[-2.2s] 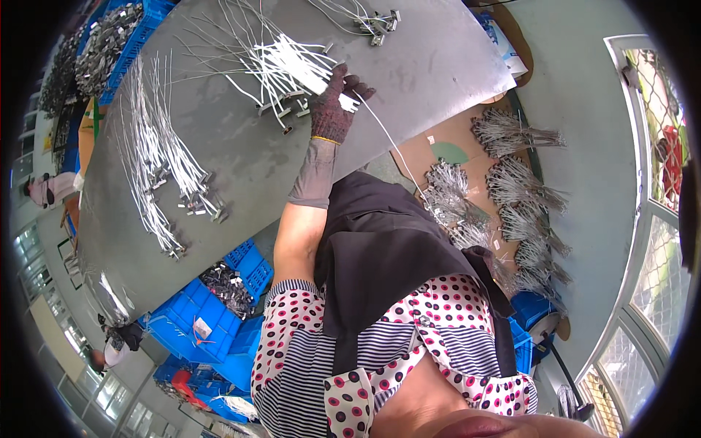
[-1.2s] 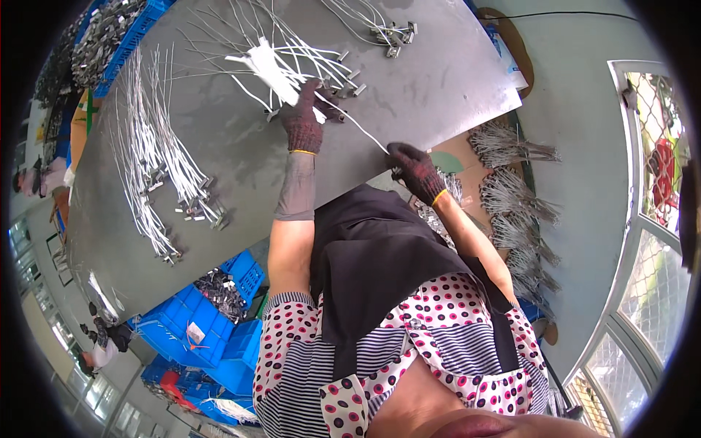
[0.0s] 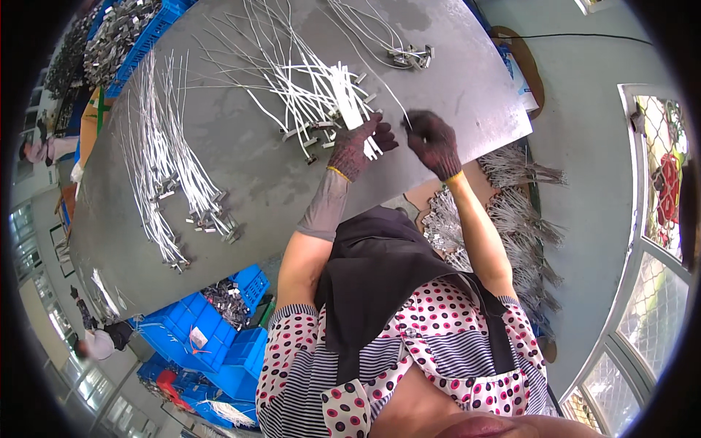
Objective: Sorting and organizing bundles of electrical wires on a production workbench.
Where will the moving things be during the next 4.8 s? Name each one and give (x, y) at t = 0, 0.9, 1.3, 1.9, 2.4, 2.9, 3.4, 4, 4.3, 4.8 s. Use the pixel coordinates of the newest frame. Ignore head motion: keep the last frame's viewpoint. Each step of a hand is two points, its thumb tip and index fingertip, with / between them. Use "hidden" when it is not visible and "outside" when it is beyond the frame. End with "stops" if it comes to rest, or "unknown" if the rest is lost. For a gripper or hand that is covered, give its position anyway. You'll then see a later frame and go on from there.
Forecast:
bunch of white sleeves: (349, 104) (314, 103) (396, 131) (399, 116) (267, 89) (235, 81) (315, 69) (342, 162) (353, 172) (341, 183)
pile of sleeved wires: (301, 93) (301, 93) (301, 93) (301, 93) (301, 93) (267, 96) (254, 98) stops
wire with metal connector: (370, 70) (412, 183) (410, 159) (375, 118) (325, 39) hidden hidden hidden hidden hidden
wire with metal connector: hidden hidden hidden hidden hidden hidden hidden hidden (389, 25) (373, 48)
left hand: (375, 119)/(382, 120) (348, 101)/(355, 100) (415, 162)/(422, 156) (406, 150)/(405, 145) (278, 98)/(277, 104) (252, 91)/(259, 99) (329, 104)/(317, 98) (349, 185)/(354, 189) (367, 220)/(369, 208) (351, 218)/(358, 212)
right hand: (412, 134)/(413, 130) (464, 274)/(461, 278) (447, 215)/(445, 219) (433, 145)/(411, 153) (370, 61)/(376, 54) (300, 92)/(299, 81) (297, 90)/(292, 87) (402, 56)/(410, 46) (426, 62)/(424, 57) (420, 94)/(418, 94)

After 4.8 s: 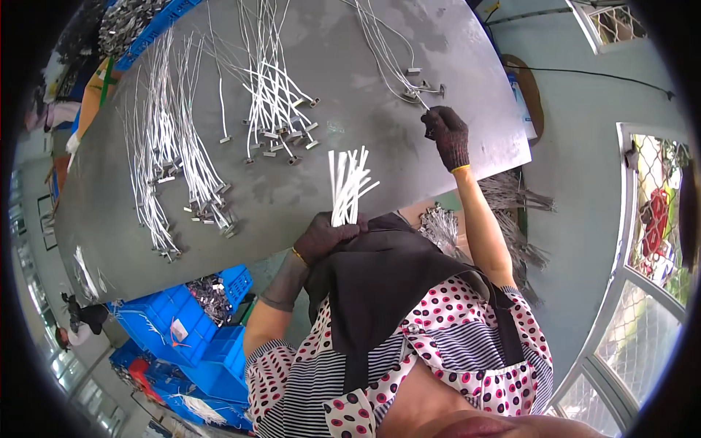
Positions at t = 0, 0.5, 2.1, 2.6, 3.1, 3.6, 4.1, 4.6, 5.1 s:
bunch of white sleeves: (348, 192) (379, 116) (328, 106) (314, 104) (395, 130) (361, 88) (388, 102) (369, 109) (389, 103)
wire with metal connector: (392, 64) (420, 164) (418, 200) (413, 202) (433, 174) (404, 138) (361, 68) (333, 78) (333, 78)
wire with metal connector: hidden hidden hidden hidden hidden hidden hidden (388, 96) (425, 177)
left hand: (355, 227)/(362, 221) (400, 139)/(403, 135) (358, 114)/(359, 112) (345, 112)/(346, 107) (412, 160)/(417, 160) (385, 118)/(386, 121) (394, 133)/(391, 142) (384, 136)/(383, 141) (411, 131)/(414, 131)
right hand: (432, 114)/(429, 113) (432, 219)/(433, 223) (454, 273)/(455, 279) (451, 276)/(459, 283) (435, 200)/(430, 206) (414, 169)/(407, 173) (401, 110)/(417, 102) (421, 141)/(420, 128) (439, 277)/(440, 276)

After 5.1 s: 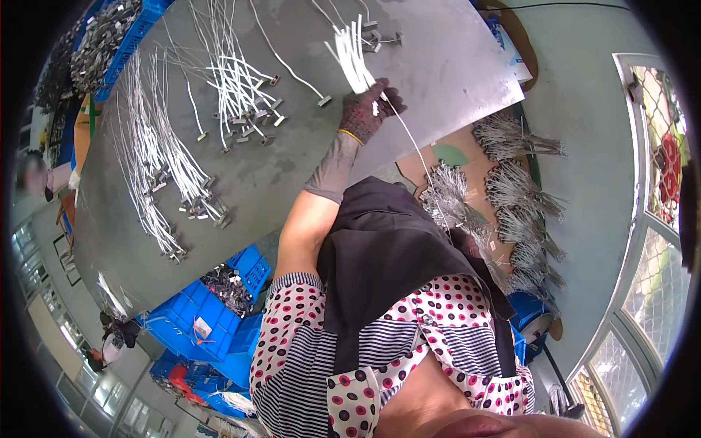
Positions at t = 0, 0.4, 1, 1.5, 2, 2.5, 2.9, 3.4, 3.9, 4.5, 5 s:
bunch of white sleeves: (354, 61) (330, 54) (347, 68) (301, 56) (329, 58) (321, 60) (341, 56) (294, 59) (320, 64) (361, 60) (347, 60)
wire with metal connector: (405, 129) (413, 140) (389, 122) (339, 87) (313, 38) stops
wire with metal connector: hidden hidden hidden hidden (337, 16) (350, 26) (389, 115) (400, 134) (383, 138) (319, 59) (316, 61)
left hand: (383, 85)/(387, 84) (369, 68)/(373, 67) (380, 92)/(387, 91) (332, 76)/(338, 78) (347, 84)/(344, 93) (347, 80)/(346, 86) (370, 79)/(376, 78) (334, 61)/(338, 61) (356, 85)/(361, 83) (378, 87)/(380, 92) (345, 91)/(347, 99)
right hand: (447, 238)/(448, 237) (458, 246)/(456, 241) (425, 177)/(424, 170) (394, 160)/(390, 146) (364, 61)/(368, 53) (388, 75)/(389, 68) (440, 202)/(440, 202) (460, 241)/(461, 248) (443, 207)/(446, 218) (394, 86)/(391, 94) (388, 53)/(390, 37)

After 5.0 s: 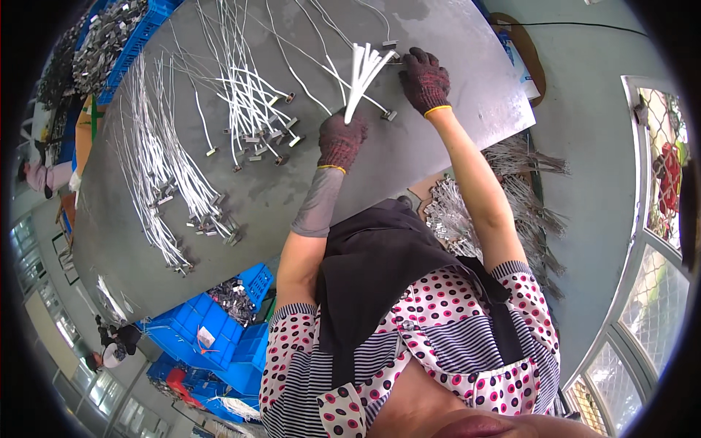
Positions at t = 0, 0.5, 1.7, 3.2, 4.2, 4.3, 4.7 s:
bunch of white sleeves: (363, 80) (330, 81) (389, 97) (306, 106) (332, 68) (323, 72) (388, 102)
wire with metal connector: (378, 15) (409, 71) (418, 150) (340, 81) stops
wire with metal connector: (334, 27) (334, 27) (334, 27) (349, 44) (421, 153) (420, 163) (425, 156)
left hand: (360, 112)/(361, 120) (365, 97)/(371, 97) (418, 130)/(422, 127) (335, 115)/(345, 110) (375, 74)/(376, 73) (363, 76)/(367, 76) (413, 131)/(418, 127)
right hand: (404, 73)/(406, 57) (440, 151)/(435, 139) (460, 226)/(461, 231) (398, 84)/(397, 77) (463, 272)/(466, 267) (464, 273)/(468, 269) (456, 222)/(455, 220)

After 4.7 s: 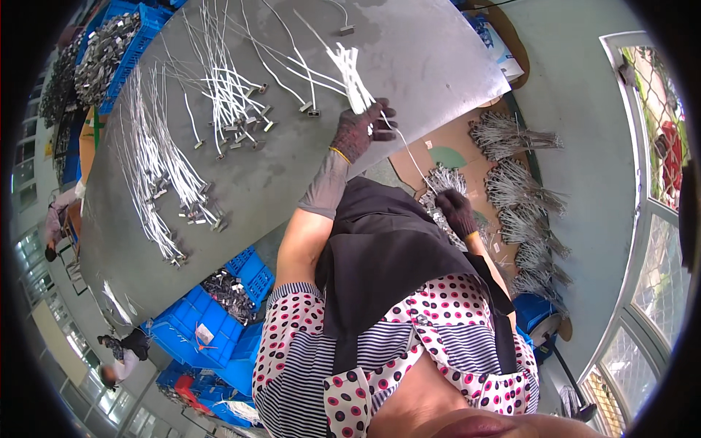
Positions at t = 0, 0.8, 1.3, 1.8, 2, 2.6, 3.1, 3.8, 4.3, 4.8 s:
bunch of white sleeves: (353, 81) (328, 69) (326, 67) (349, 86) (347, 76) (256, 98) (247, 103) (327, 77) (295, 73) (401, 101)
wire with metal connector: (392, 127) (373, 112) (372, 119) (364, 106) (327, 79) (304, 74) stops
wire with metal connector: (335, 4) (335, 4) (335, 4) (335, 4) (335, 4) outside (362, 13) (393, 132) (397, 135) (368, 65)
left hand: (378, 105)/(386, 103) (370, 91)/(367, 92) (360, 90)/(361, 92) (382, 116)/(385, 117) (361, 103)/(364, 111) (282, 101)/(289, 94) (285, 100)/(291, 103) (365, 86)/(368, 86) (334, 69)/(337, 68) (408, 138)/(410, 138)
right hand: (440, 199)/(440, 197) (418, 191)/(412, 201) (432, 194)/(429, 199) (399, 104)/(379, 121) (379, 88)/(364, 105) (347, 20)/(362, 18) (382, 45)/(378, 47) (443, 225)/(442, 227) (458, 247)/(461, 246) (426, 130)/(414, 136)

